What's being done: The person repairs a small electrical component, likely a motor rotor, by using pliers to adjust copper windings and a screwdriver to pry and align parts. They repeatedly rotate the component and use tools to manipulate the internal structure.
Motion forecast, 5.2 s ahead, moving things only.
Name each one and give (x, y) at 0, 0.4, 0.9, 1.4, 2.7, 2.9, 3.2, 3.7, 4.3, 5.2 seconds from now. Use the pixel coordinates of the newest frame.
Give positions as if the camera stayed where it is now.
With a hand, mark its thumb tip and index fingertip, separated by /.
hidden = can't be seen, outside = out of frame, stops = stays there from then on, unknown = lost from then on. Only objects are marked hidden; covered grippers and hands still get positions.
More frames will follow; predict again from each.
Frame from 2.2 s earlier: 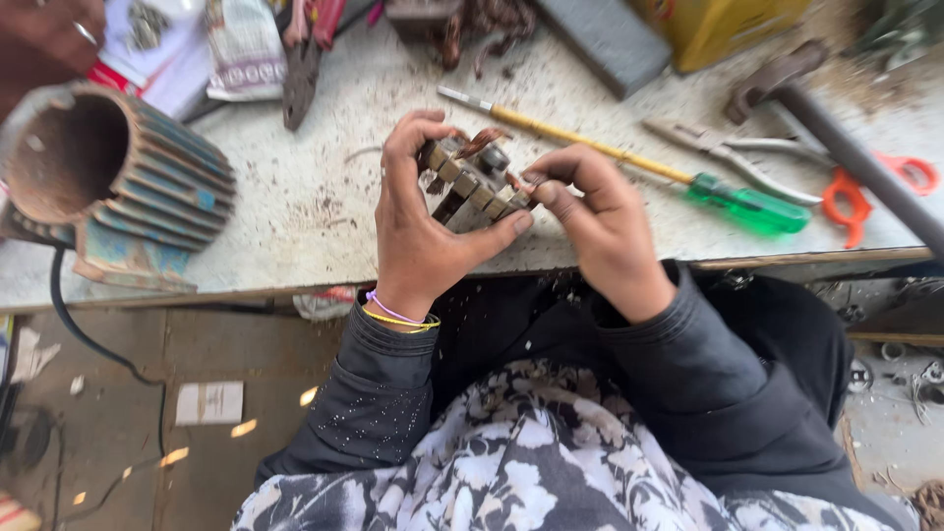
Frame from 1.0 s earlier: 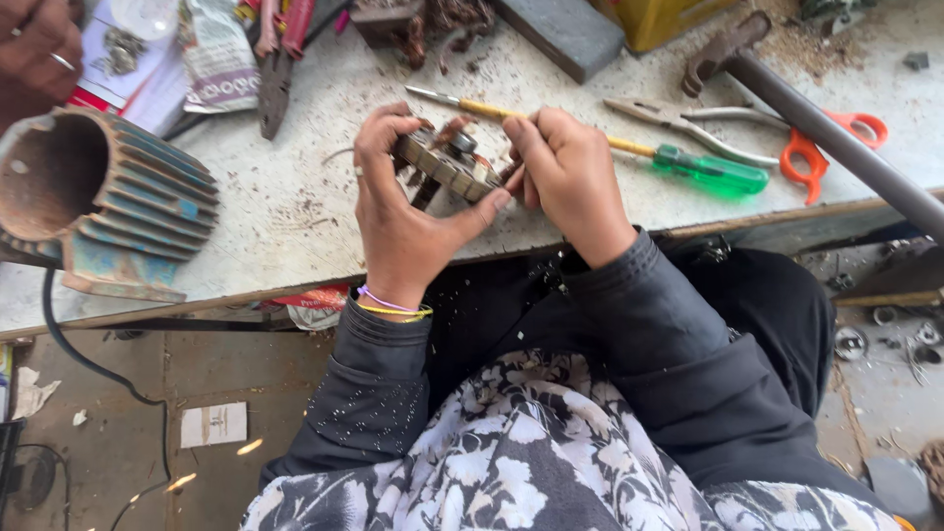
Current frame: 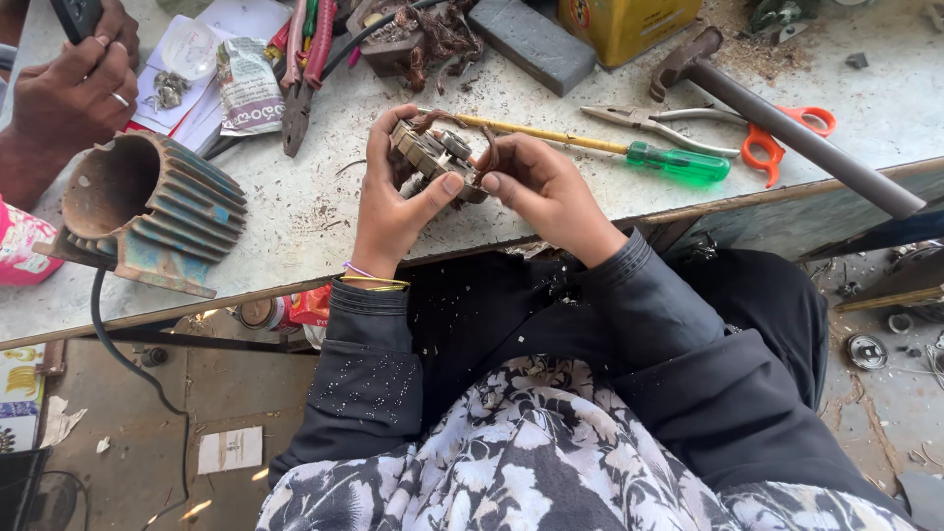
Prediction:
motor rotor with copper windings: (438, 158) (442, 158) (443, 158) (446, 158) (452, 161) (451, 158) (449, 154) (443, 145) stops
long yellow screwdriver with green handle: (572, 140) (572, 140) (572, 140) (572, 140) (572, 140) (572, 140) (572, 140) (572, 140) (589, 139) (630, 235)
left hand: (458, 180)/(412, 109) (465, 187)/(417, 110) (471, 194)/(421, 111) (470, 191)/(422, 110) (482, 203)/(426, 107) (479, 197)/(424, 105) (453, 173)/(421, 101) (434, 152)/(396, 96) (445, 150)/(410, 95) (442, 139)/(415, 109)
right hand: (488, 179)/(481, 161) (493, 166)/(484, 163) (483, 180)/(480, 165) (484, 174)/(486, 169) (496, 167)/(495, 165) (493, 166)/(494, 165) (517, 144)/(503, 141) (508, 158)/(502, 148) (621, 161)/(623, 131) (718, 322)/(708, 275)

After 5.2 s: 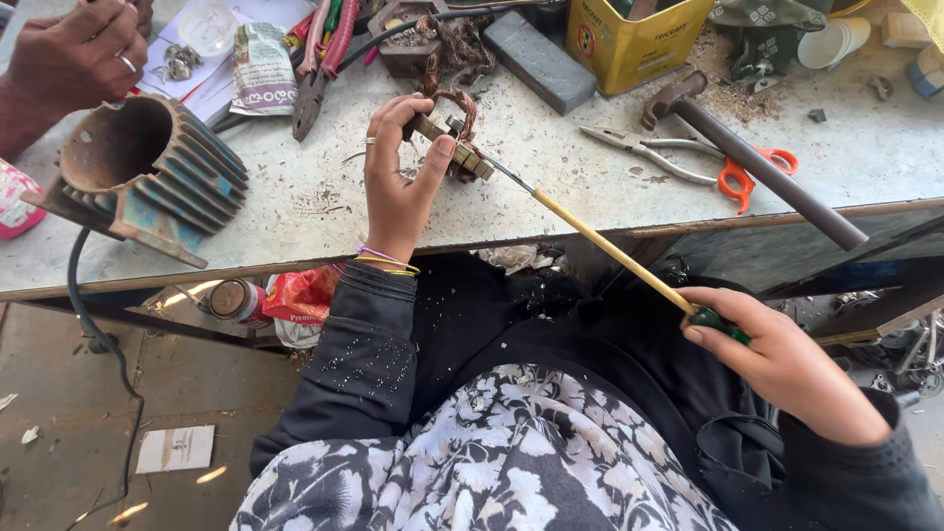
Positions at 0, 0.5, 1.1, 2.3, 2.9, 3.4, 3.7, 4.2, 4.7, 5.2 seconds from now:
motor rotor with copper windings: (453, 145) (460, 147) (461, 151) (440, 130) (458, 139) (468, 150) (474, 156) (464, 148) (469, 149) (444, 127)
long yellow screwdriver with green handle: (612, 252) (609, 259) (614, 257) (573, 267) (588, 230) (625, 298) (641, 293) (607, 289) (589, 287) (638, 261)
left hand: (450, 140)/(427, 109) (450, 87)/(436, 108) (473, 111)/(448, 126) (481, 164)/(431, 112) (485, 149)/(437, 117) (505, 182)/(463, 132) (508, 196)/(467, 140) (505, 191)/(462, 135) (507, 187)/(467, 130) (403, 120)/(412, 75)
right hand: (688, 336)/(680, 293) (680, 347)/(666, 301) (701, 341)/(682, 297) (644, 356)/(629, 310) (628, 344)/(627, 284) (699, 408)/(689, 350) (723, 396)/(713, 337) (670, 386)/(658, 330) (650, 384)/(642, 327) (683, 365)/(687, 306)

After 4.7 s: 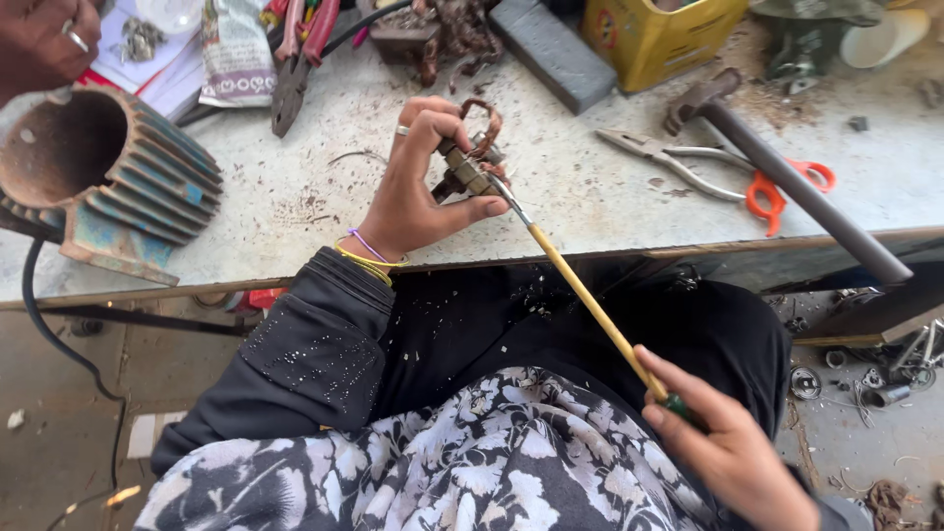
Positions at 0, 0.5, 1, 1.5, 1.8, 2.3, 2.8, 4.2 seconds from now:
motor rotor with copper windings: (468, 167) (440, 137) (452, 145) (461, 158) (460, 155) (451, 152) (426, 125) (425, 113)
long yellow screwdriver with green handle: (593, 307) (646, 283) (625, 288) (612, 309) (617, 304) (585, 290) (520, 266) (504, 253)
left hand: (510, 210)/(465, 143) (394, 130)/(404, 75) (438, 148)/(429, 100) (430, 146)/(441, 116) (473, 121)/(446, 104) (451, 116)/(426, 101) (414, 88)/(386, 84) (385, 69)/(374, 77)
right hand: (653, 418)/(647, 354) (689, 400)/(697, 334) (669, 399)/(673, 325) (668, 419)/(663, 343) (676, 411)/(661, 334) (639, 390)/(639, 331) (545, 368)/(549, 321) (508, 337)/(502, 318)

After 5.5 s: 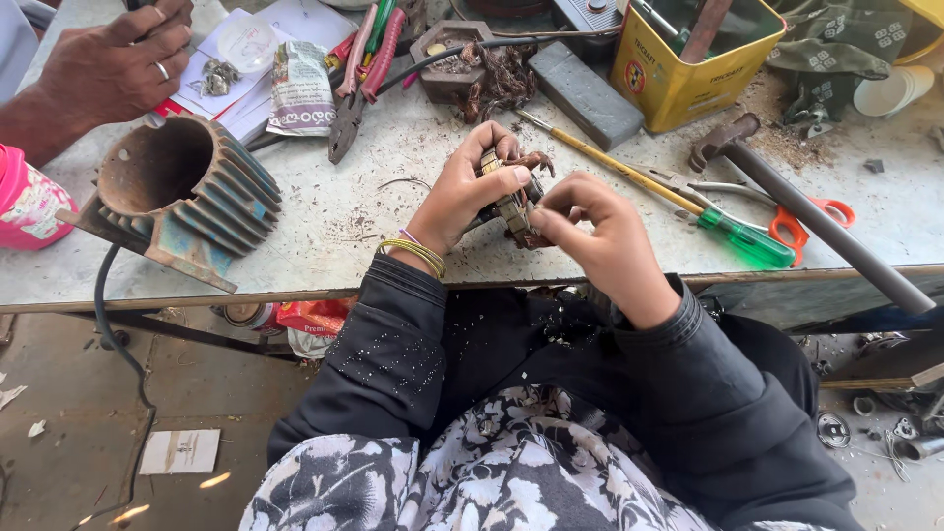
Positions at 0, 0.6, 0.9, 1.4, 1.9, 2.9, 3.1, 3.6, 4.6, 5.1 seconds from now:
motor rotor with copper windings: (513, 199) (514, 197) (513, 197) (512, 198) (513, 193) (518, 194) (521, 195) (525, 195) stops
left hand: (523, 174)/(505, 158) (517, 150)/(505, 149) (515, 153)/(505, 155) (520, 170)/(500, 159) (519, 170)/(500, 160) (521, 165)/(499, 158) (528, 167)/(501, 161) (527, 164)/(502, 157) (534, 173)/(519, 161) (536, 172)/(520, 161)
right hand: (541, 217)/(544, 215) (525, 252)/(538, 213) (525, 233)/(537, 218) (533, 209)/(548, 211) (534, 208)/(534, 193) (551, 184)/(562, 155) (559, 176)/(570, 147) (581, 200)/(578, 171) (586, 236)/(591, 216) (568, 250)/(593, 233)

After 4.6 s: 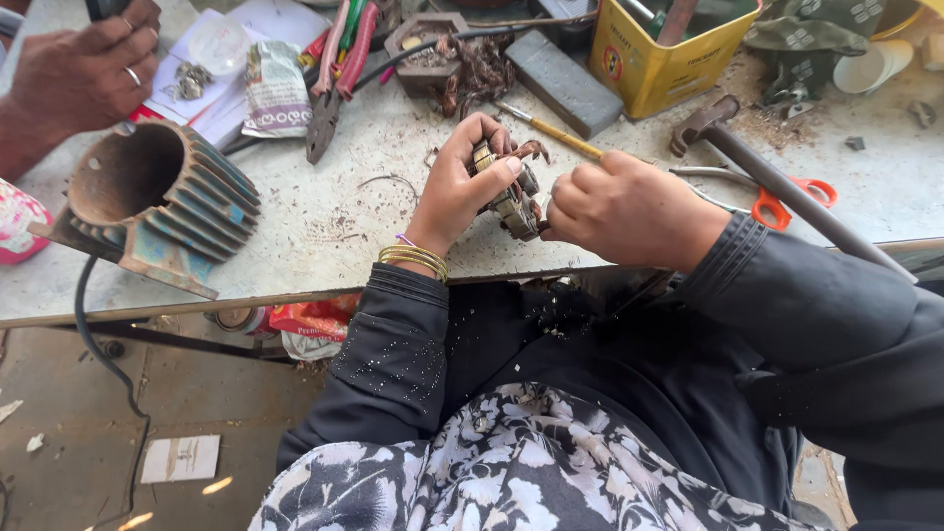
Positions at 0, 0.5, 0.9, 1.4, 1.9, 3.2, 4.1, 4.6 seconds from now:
left hand: (514, 165)/(499, 154) (516, 164)/(499, 153) (512, 158)/(500, 151) (509, 164)/(496, 154) (502, 139)/(502, 140) (524, 207)/(483, 129) (526, 212)/(488, 125) (527, 189)/(502, 130)
right hand: (570, 226)/(574, 206) (551, 241)/(576, 223) (544, 234)/(560, 227) (539, 200)/(536, 201) (545, 209)/(542, 202) (532, 210)/(537, 205) (560, 218)/(570, 176) (545, 250)/(539, 183)

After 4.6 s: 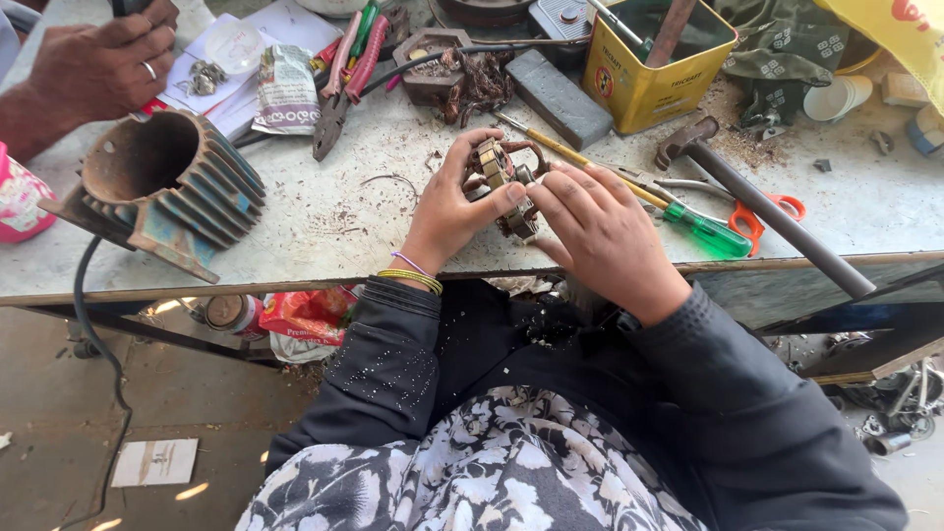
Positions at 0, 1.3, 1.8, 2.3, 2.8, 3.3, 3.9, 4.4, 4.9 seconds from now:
left hand: (519, 189)/(498, 135) (510, 194)/(466, 107) (511, 225)/(479, 182) (512, 221)/(483, 187) (519, 217)/(487, 203) (523, 215)/(495, 210) (508, 183)/(454, 132) (510, 176)/(505, 128) (511, 181)/(505, 128)
right hand: (534, 248)/(530, 183) (552, 211)/(548, 184) (525, 240)/(541, 166) (522, 230)/(528, 160) (524, 228)/(529, 169) (528, 226)/(530, 173) (536, 210)/(532, 180) (535, 217)/(529, 203) (535, 222)/(531, 202)

